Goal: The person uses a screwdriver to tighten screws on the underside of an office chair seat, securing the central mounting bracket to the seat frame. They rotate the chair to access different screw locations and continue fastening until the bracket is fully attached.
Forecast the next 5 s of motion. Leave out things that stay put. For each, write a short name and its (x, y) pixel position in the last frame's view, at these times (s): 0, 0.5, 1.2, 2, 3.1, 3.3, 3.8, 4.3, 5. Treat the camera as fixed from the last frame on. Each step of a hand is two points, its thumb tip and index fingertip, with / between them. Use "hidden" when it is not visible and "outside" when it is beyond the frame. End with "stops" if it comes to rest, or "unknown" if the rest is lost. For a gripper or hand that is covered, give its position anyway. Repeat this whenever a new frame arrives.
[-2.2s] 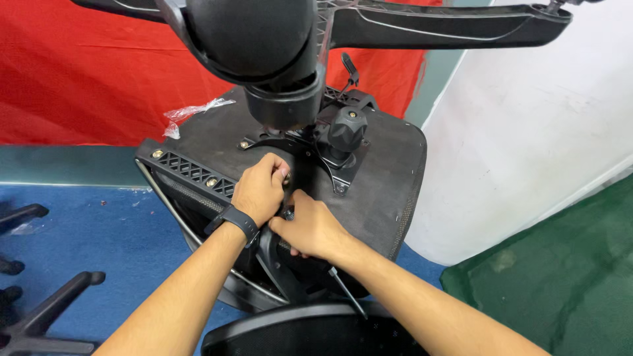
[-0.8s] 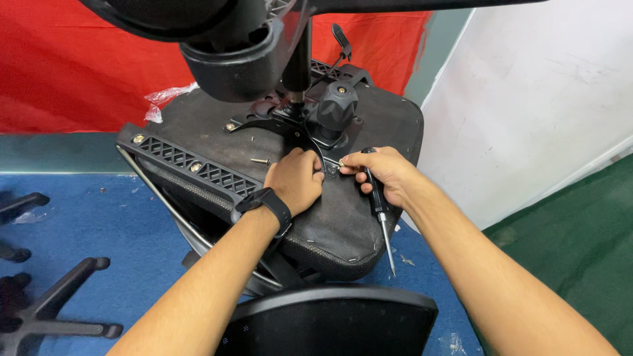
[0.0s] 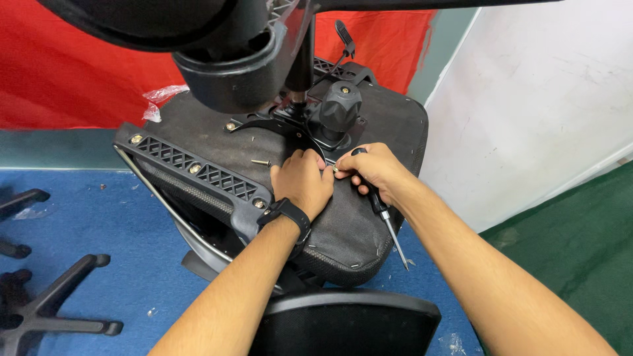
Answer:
black-handled screwdriver: (381, 209) (383, 209) (356, 97) (341, 113) (333, 134) (334, 133) (334, 132) (335, 134) (332, 129)
left hand: (329, 170)/(320, 167) (328, 175)/(326, 163) (334, 172)/(333, 167) (335, 174)/(333, 167) (338, 175)/(334, 166) (339, 176)/(334, 169) (338, 177)/(332, 168) (339, 178)/(332, 168) (335, 181)/(332, 168)
right hand: (340, 165)/(338, 167) (336, 168)/(341, 168) (346, 74)/(352, 40) (329, 98)/(331, 70) (317, 88)/(342, 75) (324, 88)/(332, 66) (326, 81)/(333, 70) (324, 80)/(335, 69) (311, 102)/(340, 98)

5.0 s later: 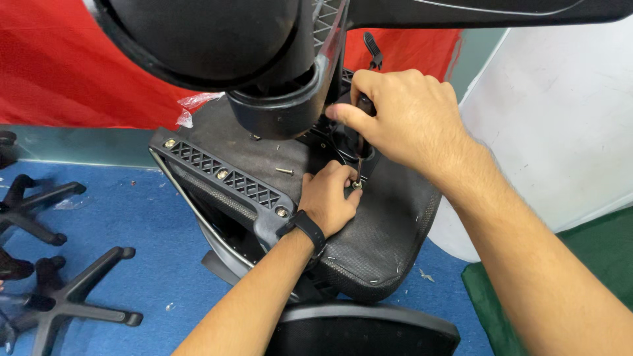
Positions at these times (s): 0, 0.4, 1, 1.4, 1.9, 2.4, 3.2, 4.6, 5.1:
black-handled screwdriver: (363, 143) (366, 146) (358, 148) (356, 149) (353, 156) (343, 154) (351, 160) (353, 161) (351, 165)
brass screw: (357, 185) (355, 186) (353, 190) (350, 194) stops
left hand: (359, 194)/(357, 180) (358, 198)/(357, 183) (352, 197)/(350, 190) (350, 201)/(348, 192) stops
right hand: (344, 116)/(373, 113) (359, 100)/(374, 93) (334, 119)/(367, 109) (335, 114)/(352, 102) (334, 128)/(360, 121) (319, 123)/(348, 119) (343, 102)/(344, 91) (344, 100)/(346, 94) (342, 109)/(351, 105)

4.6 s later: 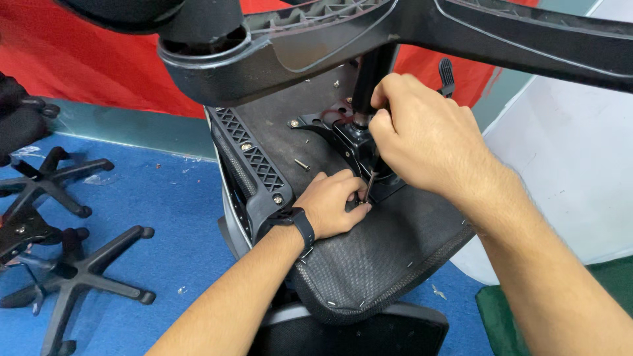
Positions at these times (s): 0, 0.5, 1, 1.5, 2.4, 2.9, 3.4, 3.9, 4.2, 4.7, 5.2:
right hand: (375, 104)/(378, 99) (372, 114)/(382, 111) (370, 124)/(396, 125) (366, 125)/(394, 129) (356, 131)/(391, 131) (366, 121)/(401, 124) (365, 126)/(398, 129) (364, 121)/(394, 124) (372, 112)/(377, 110) (375, 111)/(381, 106) (375, 112)/(386, 109)

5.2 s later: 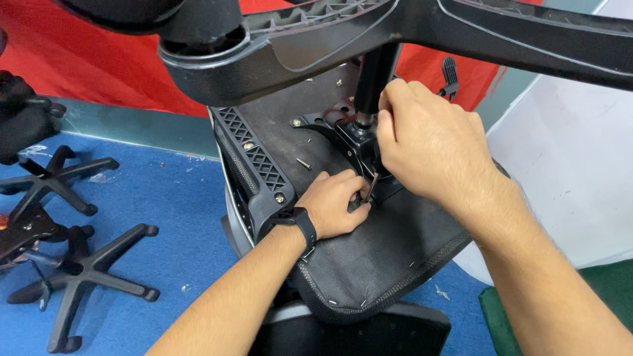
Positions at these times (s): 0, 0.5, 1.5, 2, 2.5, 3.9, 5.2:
black-handled screwdriver: (377, 174) (377, 172) (374, 178) (379, 173) (377, 174) (376, 167) (384, 160)
right hand: (379, 110)/(390, 107) (376, 113)/(393, 111) (379, 119)/(383, 112) (383, 111)/(396, 110) (381, 119)/(387, 116) (364, 121)/(375, 113) (389, 129)/(394, 114)

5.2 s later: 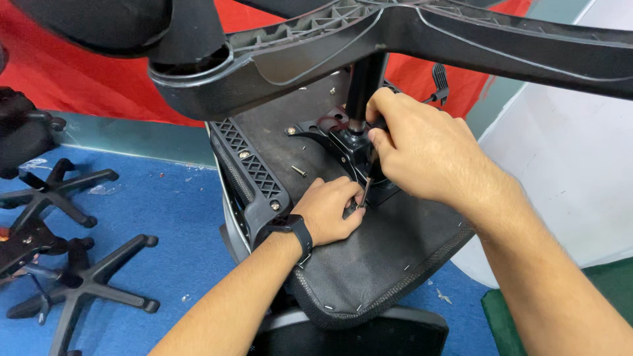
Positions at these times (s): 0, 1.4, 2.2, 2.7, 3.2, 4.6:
right hand: (377, 136)/(382, 122) (385, 131)/(396, 116) (376, 140)/(378, 125) (366, 131)/(402, 120) (367, 134)/(377, 120) (349, 135)/(387, 125)

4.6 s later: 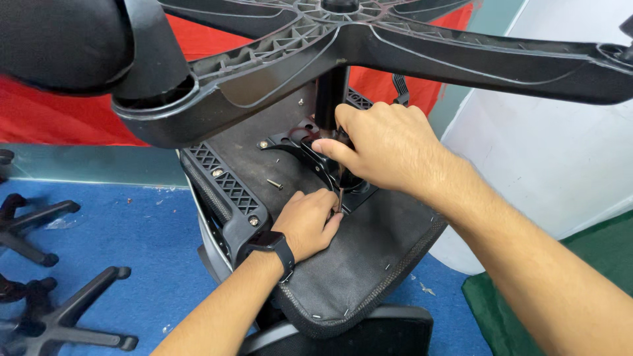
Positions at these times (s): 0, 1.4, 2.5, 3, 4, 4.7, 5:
black-handled screwdriver: (342, 172) (341, 178) (386, 189) (381, 210) (409, 187) (367, 164) (364, 167)
black office chair: (316, 172) (316, 172) (323, 182) (326, 182) (329, 182) (334, 193) (333, 197)
brass screw: (339, 211) (342, 218) (354, 222) stops
left hand: (340, 217)/(335, 211) (339, 216)/(334, 212) (303, 222)/(297, 207) (284, 221)/(290, 201) (249, 194)/(239, 180) (281, 216)/(279, 203) (284, 218)/(280, 208)
right hand: (320, 147)/(355, 135) (324, 149)/(344, 133) (415, 211)/(415, 201) (401, 241)/(393, 234) (396, 207)/(409, 215) (363, 186)/(369, 183) (361, 185)/(367, 184)

